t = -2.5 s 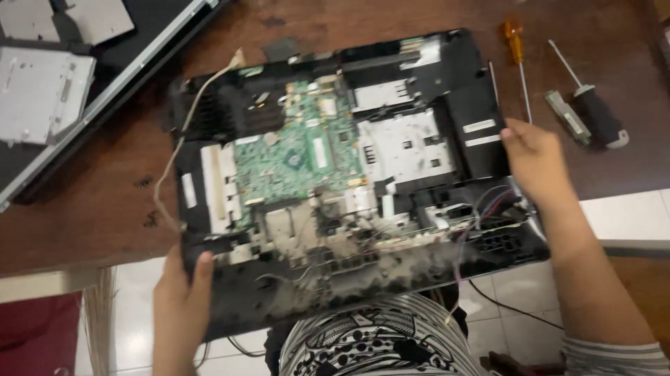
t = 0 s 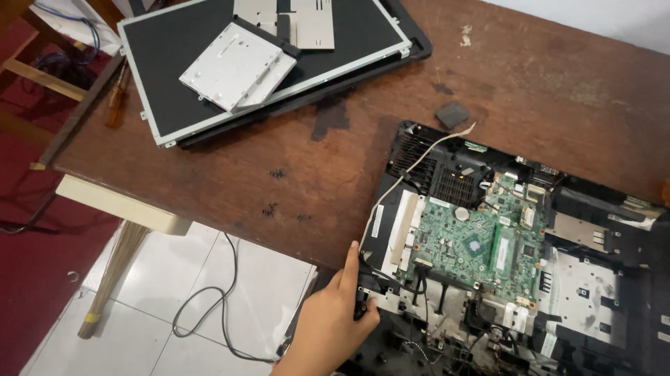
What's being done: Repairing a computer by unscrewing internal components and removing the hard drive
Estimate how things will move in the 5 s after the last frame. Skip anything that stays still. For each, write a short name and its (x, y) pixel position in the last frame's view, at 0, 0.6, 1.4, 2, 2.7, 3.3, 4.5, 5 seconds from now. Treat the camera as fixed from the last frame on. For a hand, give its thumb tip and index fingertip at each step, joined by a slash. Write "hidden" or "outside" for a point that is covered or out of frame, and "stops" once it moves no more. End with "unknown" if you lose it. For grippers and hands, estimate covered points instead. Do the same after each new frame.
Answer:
open black computer chassis with green motherboard: (513, 274) (495, 281) stops
screwdriver with clear and red handle: hidden hidden (530, 232) (579, 252) (663, 234) (665, 261) outside (622, 250)
left hand: (372, 304)/(354, 243) (351, 299)/(330, 241) (298, 229)/(311, 212) (329, 213)/(331, 213) (559, 204)/(541, 204) (537, 219)/(533, 224) (542, 205)/(544, 203) (494, 206)/(503, 212)

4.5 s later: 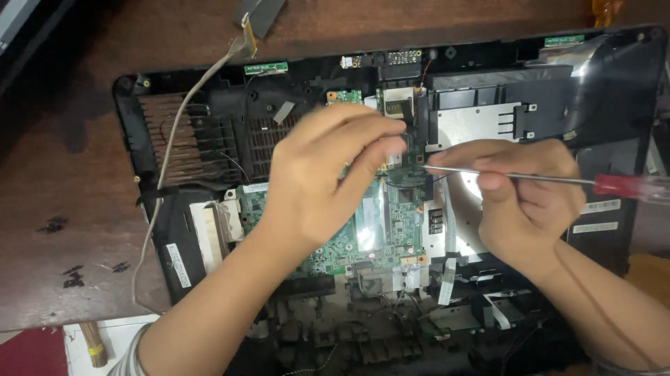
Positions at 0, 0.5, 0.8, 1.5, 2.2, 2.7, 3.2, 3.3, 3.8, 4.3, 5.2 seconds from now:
screwdriver with clear and red handle: (612, 186) (531, 174) (517, 168) (456, 147) (449, 142) (427, 156) (430, 152) (425, 158) (425, 171) stops
left hand: (395, 143)/(402, 132) (351, 135)/(361, 147) (348, 138)/(355, 145) (358, 142)/(362, 145) (341, 147)/(360, 156) (414, 181)/(403, 177) (394, 172)/(400, 183) (395, 181)/(402, 183) (401, 188)/(400, 189) (400, 189)/(393, 194) (400, 191)/(396, 193)
right hand: (484, 180)/(468, 160) (431, 173)/(423, 166) (425, 166)/(421, 162) (428, 159)/(384, 157) (383, 167)/(396, 162) (396, 160)/(387, 171) (400, 162)/(408, 178) (401, 165)/(411, 182) (406, 167)/(402, 178) (401, 169)/(404, 185) (405, 161)/(429, 191)

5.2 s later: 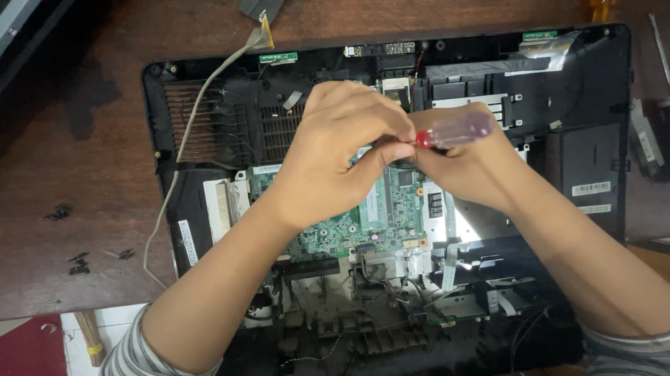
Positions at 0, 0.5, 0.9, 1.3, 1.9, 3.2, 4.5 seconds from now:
screwdriver with clear and red handle: (428, 138) (435, 144) (430, 143) (440, 137) (438, 133) (436, 149) (449, 148)
left hand: (410, 144)/(407, 145) (419, 150)/(411, 148) (406, 138)/(409, 154) (417, 144)/(411, 143) (404, 135)/(413, 140) (423, 143)/(424, 155) (415, 151)/(450, 147)
right hand: (411, 138)/(435, 162) (414, 139)/(430, 152) (415, 134)/(442, 156) (421, 140)/(432, 153) (406, 140)/(420, 154) (457, 190)/(487, 129) (437, 175)/(464, 127)

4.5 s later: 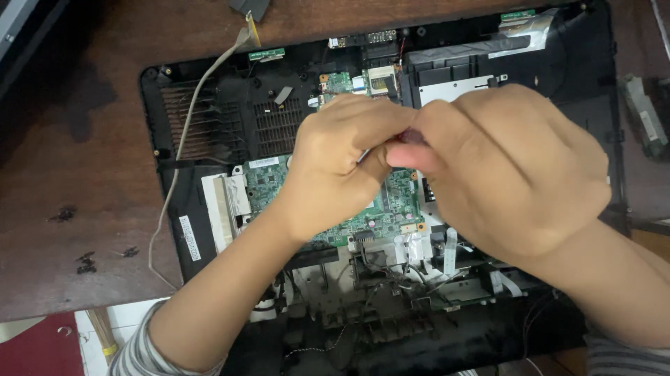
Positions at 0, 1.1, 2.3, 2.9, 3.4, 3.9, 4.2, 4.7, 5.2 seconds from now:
screwdriver with clear and red handle: (411, 137) (410, 153) (406, 164) (428, 147) (417, 144) (407, 152) (413, 141) (418, 136) (418, 142)
left hand: (386, 144)/(417, 137) (406, 141)/(436, 119) (403, 143)/(411, 173) (408, 147)/(439, 152) (401, 152)/(422, 150) (389, 152)/(419, 150) (393, 147)/(426, 132) (397, 144)/(425, 148) (403, 152)/(422, 156)
right hand: (393, 159)/(420, 115) (392, 170)/(462, 163) (417, 174)/(404, 145) (418, 158)/(449, 137) (398, 162)/(425, 145) (436, 151)/(413, 135) (441, 145)/(427, 121) (428, 141)/(441, 123) (413, 148)/(443, 130)

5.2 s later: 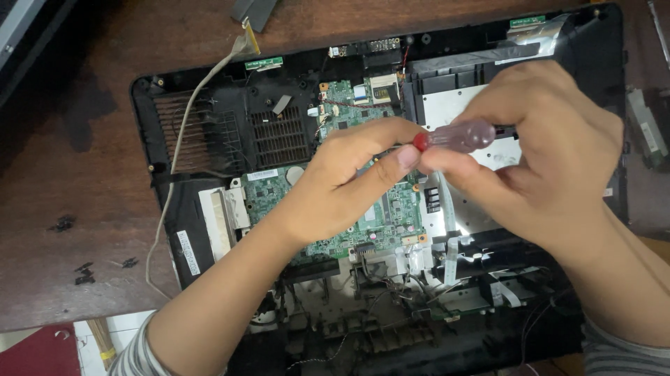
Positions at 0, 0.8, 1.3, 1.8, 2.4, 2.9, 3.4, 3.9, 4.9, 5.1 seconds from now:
screwdriver with clear and red handle: (427, 141) (423, 136) (426, 141) (436, 140) (426, 147) (424, 148) (457, 123) (443, 136) (441, 148) (432, 169)
left hand: (413, 154)/(431, 156) (406, 147)/(427, 160) (405, 142)/(418, 166) (364, 122)/(391, 123) (357, 121)/(382, 125) (361, 122)/(386, 127) (364, 128)/(386, 139) (365, 125)/(388, 132) (419, 172)/(443, 121) (418, 171)/(437, 137)
right hand: (422, 147)/(454, 128) (442, 136)/(436, 108) (414, 154)/(436, 122) (428, 153)/(416, 149) (411, 157)/(407, 160) (412, 154)/(410, 158) (446, 137)/(439, 127) (429, 149)/(424, 141) (413, 140)/(445, 157) (395, 168)/(435, 163)

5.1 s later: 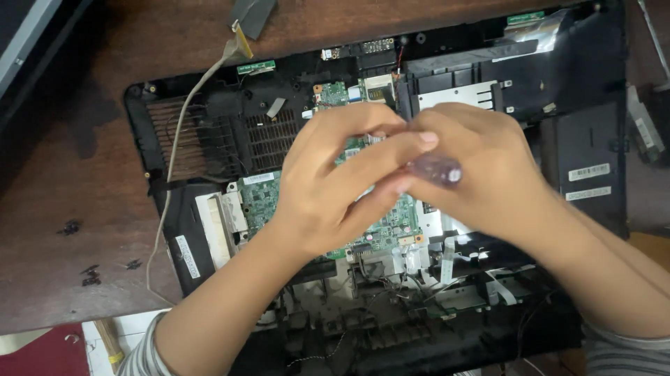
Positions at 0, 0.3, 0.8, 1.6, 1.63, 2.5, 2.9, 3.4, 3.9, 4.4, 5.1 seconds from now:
screwdriver with clear and red handle: (419, 165) (339, 125) (316, 105) (324, 99) (324, 100) (322, 99) (319, 89) (192, 99) hidden hidden hidden
left hand: (401, 169)/(420, 134) (346, 141)/(357, 114) (315, 120)/(327, 109) (320, 115)/(321, 80) (320, 115)/(321, 80) (319, 113)/(320, 81) (312, 111)/(318, 69) (254, 126)/(275, 114) unknown
right hand: (384, 163)/(423, 158) (397, 180)/(399, 170) (393, 160)/(376, 139) (397, 154)/(377, 150) (397, 154)/(377, 151) (404, 149)/(380, 142) (378, 143)/(414, 157) (409, 140)/(378, 136) (404, 139)/(378, 125) (412, 134)/(387, 137) (394, 144)/(385, 137)

